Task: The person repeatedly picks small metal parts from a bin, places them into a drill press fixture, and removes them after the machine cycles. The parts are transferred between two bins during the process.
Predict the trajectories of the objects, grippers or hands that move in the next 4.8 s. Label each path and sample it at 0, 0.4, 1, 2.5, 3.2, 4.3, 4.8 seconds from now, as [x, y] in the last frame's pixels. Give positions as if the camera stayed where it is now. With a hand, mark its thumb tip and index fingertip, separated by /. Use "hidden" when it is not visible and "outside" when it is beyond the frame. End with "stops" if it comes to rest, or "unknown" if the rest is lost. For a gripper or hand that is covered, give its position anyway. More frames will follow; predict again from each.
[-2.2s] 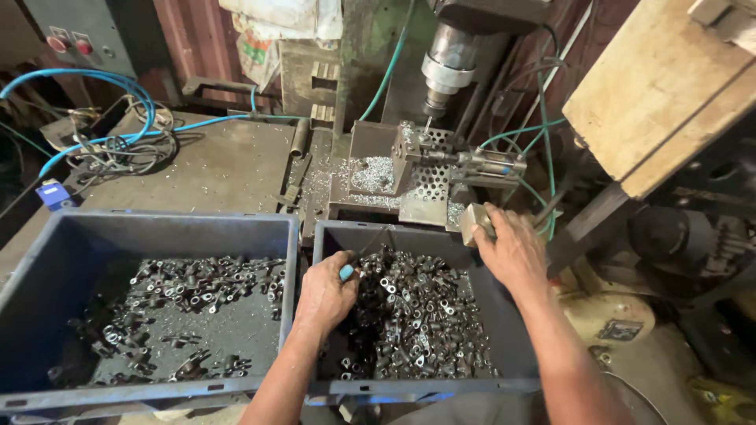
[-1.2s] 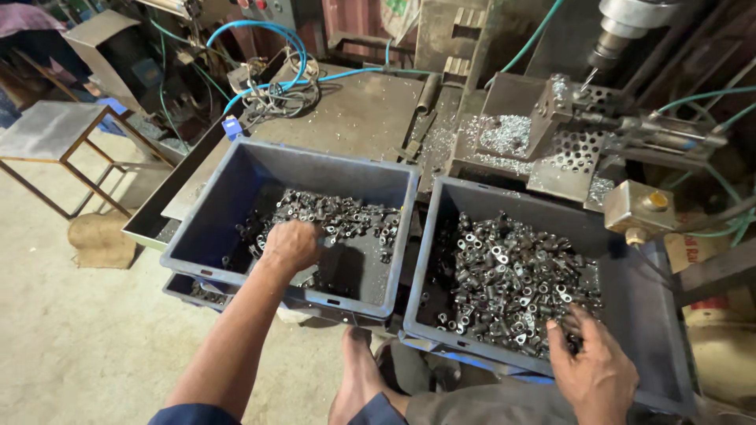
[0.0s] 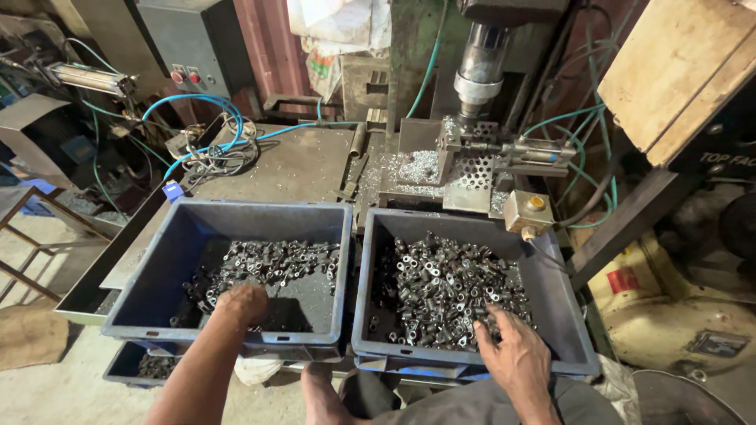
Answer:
thin metal tool with blue handle: hidden hidden [268, 244] [419, 284] [454, 146] [370, 225] [414, 244]
small metal rocker part: hidden hidden [268, 272] [558, 290] [546, 291] [542, 291] [490, 211]
left hand: [257, 302]/[257, 304] [261, 310]/[265, 309] [276, 277]/[274, 271] [411, 301]/[409, 283] [436, 163]/[442, 155] [400, 241]/[399, 231] [401, 259]/[403, 247]
right hand: [478, 324]/[491, 305] [477, 325]/[491, 306] [478, 321]/[491, 305] [537, 304]/[552, 298] [530, 305]/[537, 303] [535, 306]/[540, 303] [502, 222]/[497, 218]

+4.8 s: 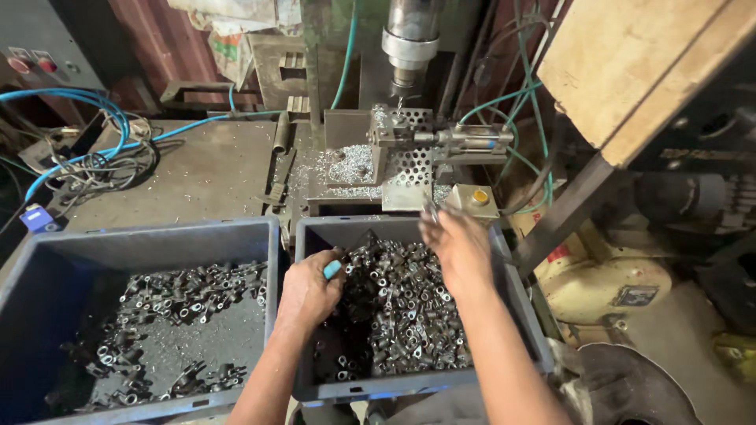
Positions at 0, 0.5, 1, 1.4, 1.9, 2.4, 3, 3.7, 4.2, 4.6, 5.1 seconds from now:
thin metal tool with blue handle: [351, 251] [353, 252] [355, 250] [358, 249] [222, 237] [234, 254] [231, 250] [406, 291] [358, 278] [341, 282] [355, 311]
small metal rocker part: [430, 210] [408, 142] [398, 136] stops
small metal rocker part: hidden hidden hidden hidden hidden hidden [279, 278] [427, 313] [427, 307] [446, 302] [517, 288]
left hand: [339, 271]/[339, 255] [341, 269]/[342, 255] [343, 268]/[343, 254] [347, 263]/[346, 247] [226, 265]/[222, 248] [236, 293]/[236, 303] [285, 284]/[274, 277] [410, 345]/[418, 320] [391, 321]/[385, 297] [350, 350]/[334, 285] [351, 340]/[350, 306]
right hand: [443, 216]/[438, 212] [418, 143]/[421, 143] [462, 196]/[481, 177] [428, 307]/[442, 278] [422, 326]/[431, 304] [423, 326]/[431, 306] [417, 323]/[426, 302] [427, 326]/[416, 314] [441, 303]/[436, 298] [458, 299]/[452, 290] [522, 293]/[527, 280]

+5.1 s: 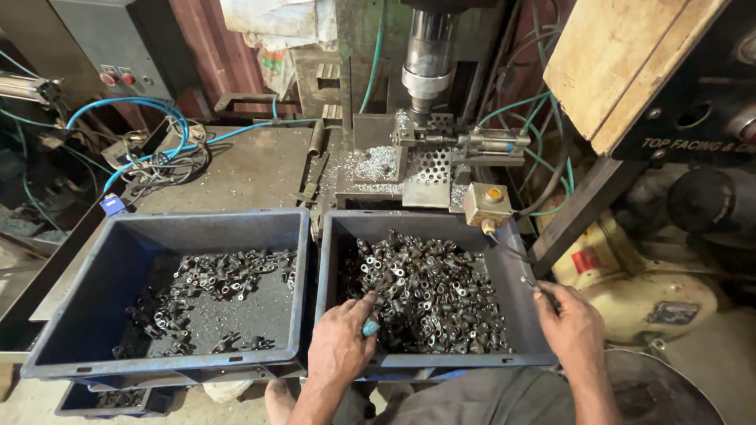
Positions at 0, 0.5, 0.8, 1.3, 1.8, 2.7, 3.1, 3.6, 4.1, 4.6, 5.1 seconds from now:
thin metal tool with blue handle: [376, 297] [362, 270] [383, 153] [411, 146] [368, 247] [373, 240] [375, 240] [375, 242] [375, 233] [254, 241] [259, 249]
small metal rocker part: [534, 287] [506, 285] [502, 282] [500, 282] [501, 281] [435, 148] [432, 144] [420, 142] stops
left hand: [371, 324]/[372, 293] [363, 276]/[364, 262] [377, 167]/[384, 154] [393, 151]/[392, 151] [359, 259]/[358, 245] [364, 257]/[363, 241] [367, 255]/[364, 243] [368, 257]/[365, 244] [367, 251]/[367, 232] [251, 273]/[257, 269] [257, 282]/[257, 290]
right hand: [541, 294]/[546, 282] [504, 292]/[504, 283] [504, 293]/[503, 285] [505, 295]/[506, 287] [514, 290]/[512, 282] [451, 152]/[449, 155] [447, 146]/[449, 147] [483, 186]/[495, 177] [433, 318]/[446, 295] [433, 316]/[442, 300] [434, 317]/[441, 302]

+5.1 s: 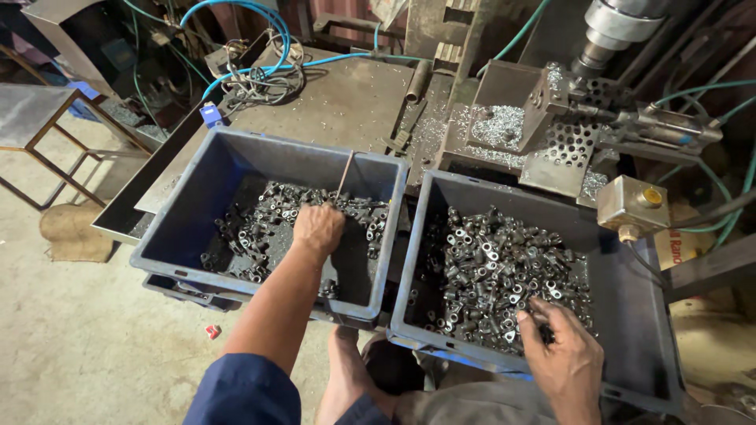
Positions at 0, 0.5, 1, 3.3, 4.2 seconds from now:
thin metal tool with blue handle: [340, 189] [343, 191] [320, 183] [487, 260] [525, 100]
small metal rocker part: hidden hidden [349, 217] hidden [546, 296]
left hand: [332, 221]/[330, 229] [332, 222]/[330, 230] [357, 216]/[347, 206] [492, 285]/[488, 254] [522, 119]/[524, 107]

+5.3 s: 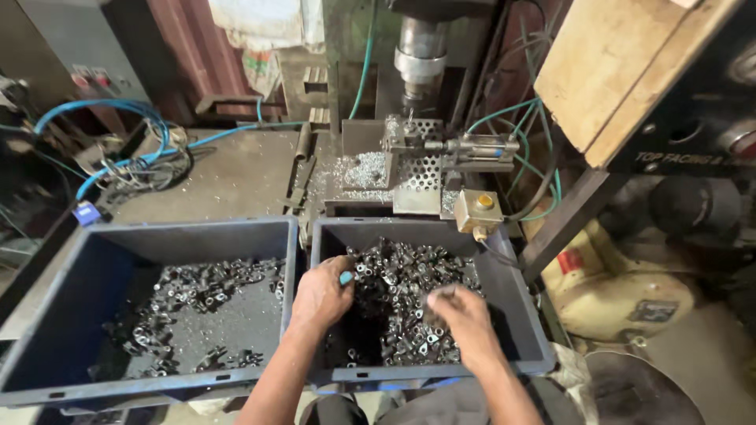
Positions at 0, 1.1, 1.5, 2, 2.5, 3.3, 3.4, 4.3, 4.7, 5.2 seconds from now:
thin metal tool with blue handle: [364, 259] [367, 260] [373, 255] [366, 239] [223, 253] [198, 264] [203, 267] [383, 281] [382, 271] [401, 285]
small metal rocker part: [435, 307] [411, 145] stops
small metal rocker part: hidden hidden hidden hidden hidden [236, 289] [255, 290] [424, 316] [462, 299] [512, 282]
left hand: [349, 277]/[351, 262] [355, 279]/[359, 259] [359, 281]/[360, 260] [358, 270]/[360, 246] [224, 288]/[226, 282] [236, 293]/[231, 288] [255, 290]/[252, 286] [417, 319]/[412, 309] [400, 315]/[383, 264] [399, 313]/[394, 286]
right hand: [429, 297]/[430, 296] [423, 166]/[428, 154] [487, 213]/[501, 196] [443, 311]/[458, 274] [435, 327]/[446, 302] [425, 326]/[437, 307] [423, 326]/[436, 306] [427, 329]/[428, 311] [462, 302]/[457, 294] [504, 294]/[513, 282]

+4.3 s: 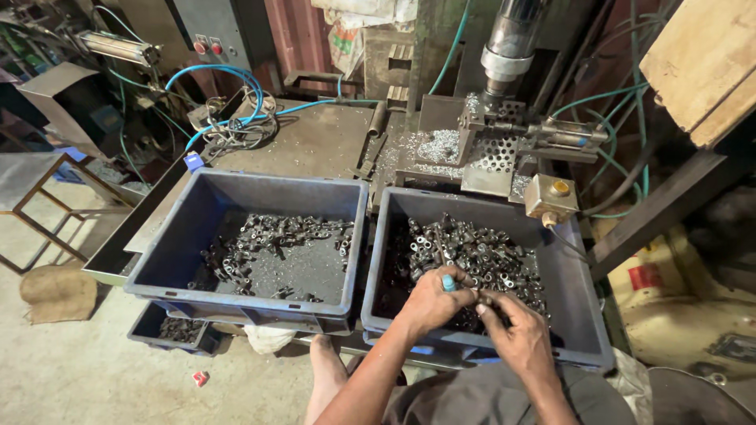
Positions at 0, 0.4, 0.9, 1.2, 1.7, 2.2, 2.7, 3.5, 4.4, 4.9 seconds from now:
thin metal tool with blue handle: [443, 255] [444, 245] [460, 262] [454, 272] [404, 200] [479, 127] [434, 174] [428, 220] stops
small metal rocker part: [480, 295] [521, 287] [579, 279] [573, 283] [560, 279] [551, 282] [555, 281] [506, 157] [501, 139] [508, 138]
left hand: [473, 296]/[468, 287] [456, 289]/[445, 240] [455, 287]/[453, 262] [452, 290]/[449, 276] [436, 215]/[435, 205] [466, 136]/[465, 132] [430, 186]/[429, 174] [417, 240]/[419, 226] stops
right hand: [482, 307]/[485, 291] [521, 290]/[516, 282] [568, 290]/[580, 279] [569, 295]/[579, 288] [561, 293]/[564, 285] [556, 296]/[559, 288] [559, 293]/[562, 285] [514, 157]/[515, 156] [514, 139]/[515, 142] [519, 139]/[518, 140]

